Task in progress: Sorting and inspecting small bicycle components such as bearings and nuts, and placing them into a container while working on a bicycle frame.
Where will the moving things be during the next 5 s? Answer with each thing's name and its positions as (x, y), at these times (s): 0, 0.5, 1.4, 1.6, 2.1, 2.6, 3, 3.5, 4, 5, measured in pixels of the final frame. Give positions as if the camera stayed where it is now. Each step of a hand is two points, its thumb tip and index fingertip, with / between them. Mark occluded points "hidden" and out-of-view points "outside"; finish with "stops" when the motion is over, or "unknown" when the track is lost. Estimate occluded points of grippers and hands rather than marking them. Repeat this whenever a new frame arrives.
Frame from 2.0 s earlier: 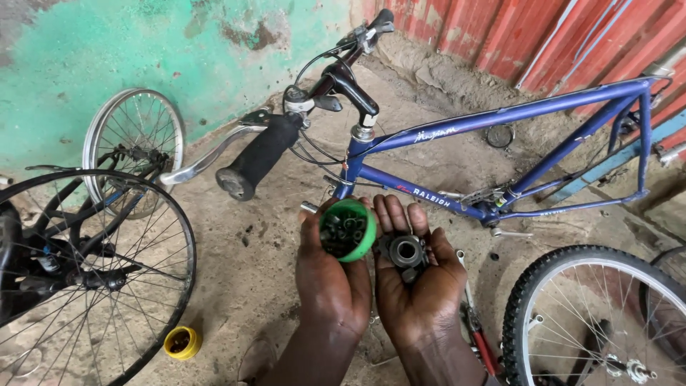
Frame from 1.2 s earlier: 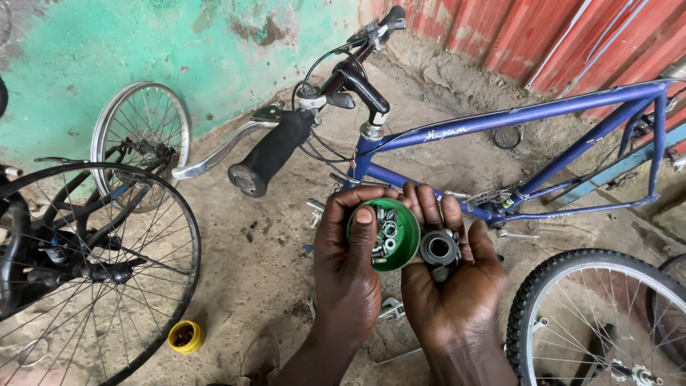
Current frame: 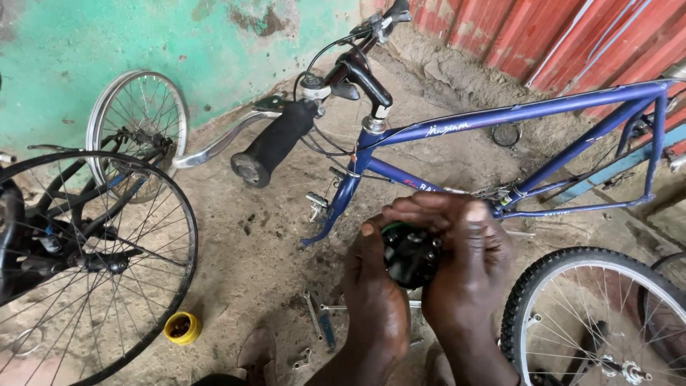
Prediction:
green plastic lid: (405, 253) (393, 258) (264, 289) (245, 294) (241, 295) (234, 268) (231, 267) (224, 257) (224, 256) (217, 248)
small yellow jar: (181, 327) (181, 327) (181, 327) (181, 327) (181, 327) (207, 282) (204, 276) (215, 273) (206, 267) (195, 267)
bunch of small silver nuts and bolts: (391, 251) (391, 262) hidden hidden (241, 296) (234, 268) (231, 267) (224, 262) (223, 259) (212, 255)
left hand: (362, 230)/(400, 219) (339, 227)/(396, 215) (268, 265)/(289, 272) (228, 285)/(246, 291) (226, 321)/(192, 309) (238, 290)/(211, 271) (233, 280)/(219, 269) (209, 270)/(227, 268) (235, 280)/(223, 255) (231, 282)/(219, 254)
right hand: (475, 209)/(422, 203) (523, 198)/(468, 185) (262, 262)/(256, 259) (252, 276)/(243, 275) (251, 276)/(238, 276) (235, 253)/(229, 251) (234, 256)/(225, 258) (227, 253)/(219, 254) (230, 245)/(217, 248) (231, 230)/(212, 238)

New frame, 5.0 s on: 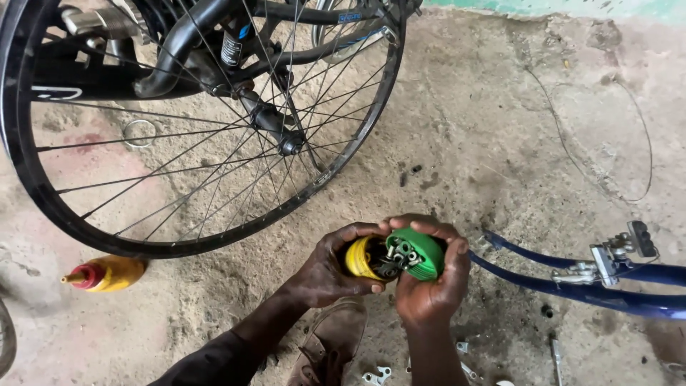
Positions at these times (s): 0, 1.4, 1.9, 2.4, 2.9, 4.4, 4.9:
green plastic lid: (416, 253) (448, 268) (383, 308) (365, 319) (304, 281) (50, 328) (50, 328)
small yellow jar: (368, 258) (383, 268) (379, 293) (348, 326) (305, 290) (84, 312) (84, 312)
bunch of small silver nuts and bolts: (400, 255) (390, 268) hidden hidden hidden hidden hidden
left hand: (379, 294)/(386, 239) (387, 315)/(391, 241) (392, 301)/(379, 270) (354, 287)/(359, 296) (315, 301)/(325, 246) unknown
right hand: (462, 245)/(416, 228) (474, 269)/(454, 243) (402, 289)/(388, 277) (370, 300)/(366, 297) (334, 290)/(341, 252) (236, 322)/(230, 316) (254, 324)/(250, 318)

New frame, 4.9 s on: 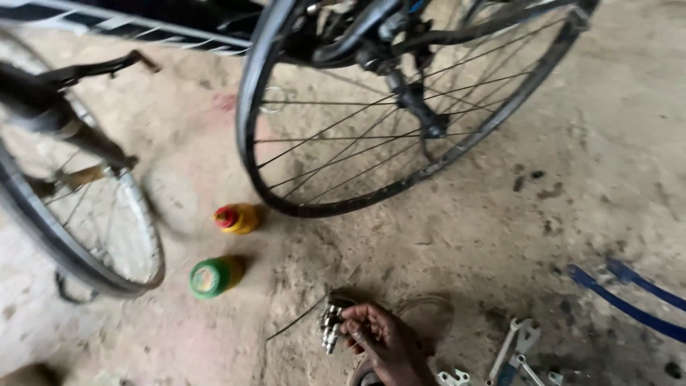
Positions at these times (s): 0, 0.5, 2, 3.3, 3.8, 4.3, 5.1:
clear plastic jar with colourful label: (27, 379) hidden (448, 327) (579, 360) hidden hidden hidden
right hand: (351, 325)/(346, 318) (347, 325)/(343, 313) (461, 363)/(454, 329) outside/(619, 316) unknown

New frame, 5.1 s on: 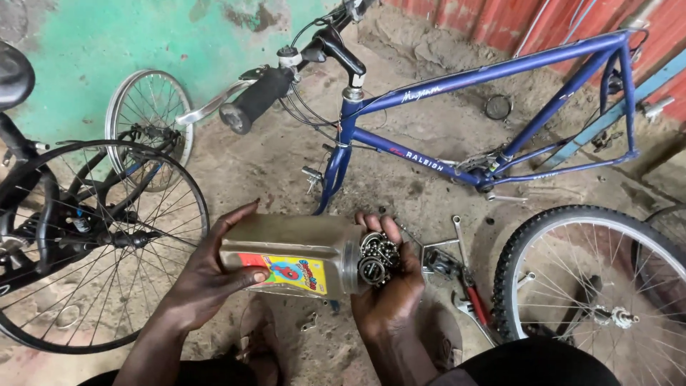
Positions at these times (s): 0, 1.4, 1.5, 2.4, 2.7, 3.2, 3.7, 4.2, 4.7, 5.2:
clear plastic jar with colourful label: (292, 257) (324, 266) (323, 269) (345, 263) (354, 263) (352, 258) (364, 259) (365, 254) (344, 225) (380, 268)
handful of ball bearings and bearing rings: (377, 258) (390, 263) (396, 265) (466, 242) (456, 240) (462, 242) stops
left hand: (264, 281)/(257, 210) (322, 291)/(297, 221) (331, 290)/(296, 222) (353, 265)/(302, 216) (362, 265)/(309, 215) (360, 257)/(305, 208) (372, 263)/(319, 208) (372, 257)/(320, 205) (353, 247)/(314, 199) (388, 278)/(341, 215)
right hand: (398, 248)/(384, 222) (407, 244)/(403, 226) (413, 241)/(408, 222) (476, 228)/(475, 196) (465, 225)/(465, 192) (473, 224)/(473, 192) (476, 222)/(476, 191) (474, 219)/(471, 189) (476, 218)/(471, 188) (479, 216)/(470, 185)

